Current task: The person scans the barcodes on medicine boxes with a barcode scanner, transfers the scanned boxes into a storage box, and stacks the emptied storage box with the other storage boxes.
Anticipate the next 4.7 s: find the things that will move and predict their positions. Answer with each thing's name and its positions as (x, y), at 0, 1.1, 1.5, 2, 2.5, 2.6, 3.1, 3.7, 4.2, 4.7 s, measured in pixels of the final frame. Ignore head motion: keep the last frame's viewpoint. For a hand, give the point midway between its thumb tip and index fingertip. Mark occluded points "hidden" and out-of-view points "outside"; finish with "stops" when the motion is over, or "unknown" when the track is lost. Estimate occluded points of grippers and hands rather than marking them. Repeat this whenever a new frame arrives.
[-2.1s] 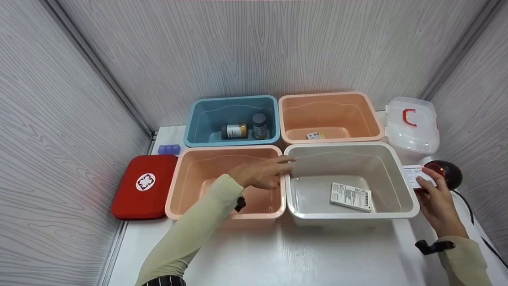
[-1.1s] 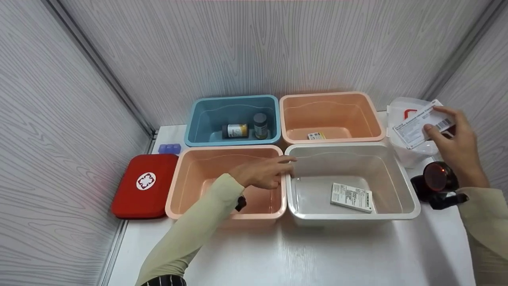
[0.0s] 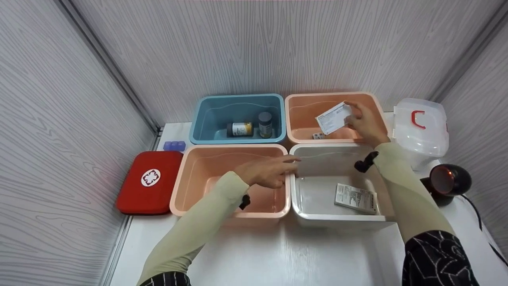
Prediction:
white medicine box with pale blue print: (334, 118) (322, 135) stops
white medicine box with dense black text: (356, 199) (356, 199) (354, 199) (340, 182) (349, 162) (353, 161) (360, 153) (376, 143) (389, 143) (417, 143)
right hand: (344, 106) (337, 184) (346, 193) (330, 177) (342, 153) (347, 151) (363, 145) (372, 138) (388, 139) (436, 130)

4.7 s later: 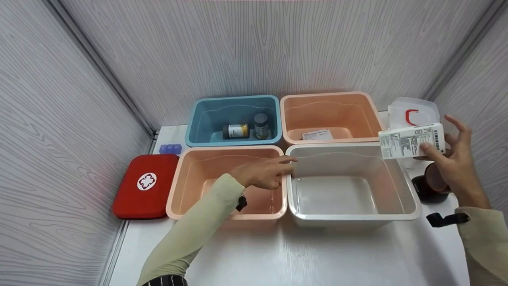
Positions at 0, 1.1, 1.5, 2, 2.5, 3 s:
white medicine box with dense black text: (411, 141) (426, 158) (416, 165) (417, 168) (430, 151) (414, 100)
right hand: (429, 129) (427, 161) (418, 165) (423, 170) (435, 155) (420, 104)

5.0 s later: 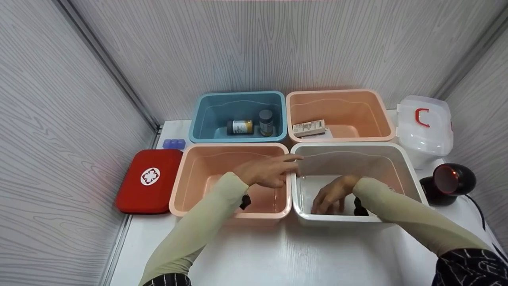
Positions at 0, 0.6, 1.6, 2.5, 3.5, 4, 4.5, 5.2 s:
small white, blue and yellow medicine box: hidden hidden (318, 205) (337, 154) (388, 147) (426, 147) (434, 157) (426, 172)
right hand: (313, 210) (327, 212) (316, 198) (337, 152) (387, 132) (427, 135) (439, 151) (425, 168)

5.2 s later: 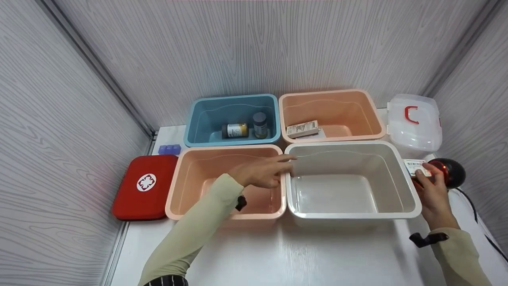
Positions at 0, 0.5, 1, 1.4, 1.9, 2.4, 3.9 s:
small white, blue and yellow medicine box: (417, 168) (426, 147) (412, 111) (380, 103) (356, 109) (344, 124) (344, 124)
left hand: (283, 176) (282, 175) (283, 175) (282, 175) (282, 176) (282, 176) (291, 152)
right hand: (416, 164) (432, 141) (416, 104) (380, 94) (357, 99) (349, 107) (397, 173)

